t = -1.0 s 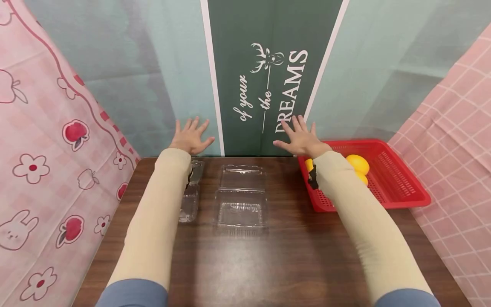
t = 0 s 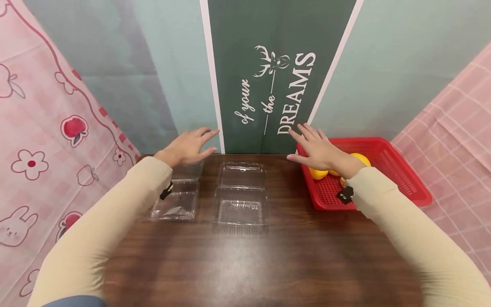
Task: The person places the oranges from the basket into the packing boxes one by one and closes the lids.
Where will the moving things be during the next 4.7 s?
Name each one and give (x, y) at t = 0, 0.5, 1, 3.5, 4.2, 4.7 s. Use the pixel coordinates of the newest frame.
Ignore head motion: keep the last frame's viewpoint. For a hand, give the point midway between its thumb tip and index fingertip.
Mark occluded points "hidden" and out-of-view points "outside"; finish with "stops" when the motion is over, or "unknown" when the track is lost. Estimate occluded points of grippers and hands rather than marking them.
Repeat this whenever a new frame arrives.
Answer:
orange: (344, 182) (344, 182) (344, 182) (360, 197) (354, 190) (352, 191)
clear plastic clamshell box: (242, 196) (242, 196) (242, 196) (252, 206) stops
left hand: (220, 140) (215, 163) (224, 189) (234, 228) (232, 222) (234, 222)
right hand: (295, 144) (318, 146) (343, 143) (364, 191) (357, 187) (356, 188)

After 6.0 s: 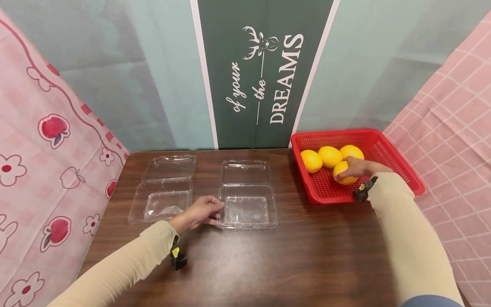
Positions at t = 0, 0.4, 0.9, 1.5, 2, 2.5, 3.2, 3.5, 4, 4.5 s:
orange: (345, 172) (345, 168) (338, 158) (318, 146) (296, 149) (280, 162) (257, 178) (252, 185) (242, 191) (236, 195)
clear plastic clamshell box: (247, 195) (247, 196) (245, 191) (241, 182) (241, 183) (240, 185) (239, 185) (239, 185) (239, 182) (240, 181)
left hand: (227, 208) (227, 210) (224, 205) (219, 195) stops
right hand: (348, 170) (347, 166) (339, 157) (319, 148) (297, 151) (279, 165) (257, 181) (251, 188) (240, 194) (234, 196)

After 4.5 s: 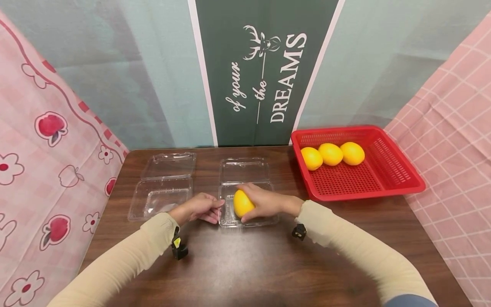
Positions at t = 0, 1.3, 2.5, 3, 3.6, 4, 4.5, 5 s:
orange: (245, 204) (235, 207) stops
right hand: (242, 205) (232, 206) (232, 206) (235, 206) (238, 204) (244, 201) (250, 191) (261, 172)

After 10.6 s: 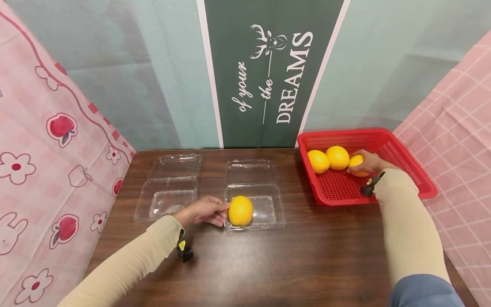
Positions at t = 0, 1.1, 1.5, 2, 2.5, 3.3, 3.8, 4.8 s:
orange: (358, 165) (363, 148) (358, 143) (355, 141) (345, 137) (325, 138) (313, 143) (293, 172)
right hand: (359, 164) (365, 145) (360, 141) (358, 139) (347, 135) (327, 136) (313, 143) (291, 174)

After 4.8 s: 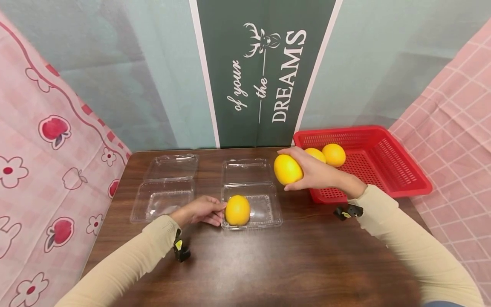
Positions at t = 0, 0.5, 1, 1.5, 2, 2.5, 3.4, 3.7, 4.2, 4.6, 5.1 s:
orange: (288, 170) (278, 181) (272, 189) (266, 198) (263, 201) stops
left hand: (229, 211) (230, 209) (230, 209) (230, 209) (230, 209) (230, 209) (229, 210) (230, 210) (230, 207) (227, 190) (224, 178)
right hand: (287, 173) (277, 184) (271, 194) (266, 203) (262, 205) (260, 208) (263, 199) (263, 199) (263, 195) (267, 179) (275, 170)

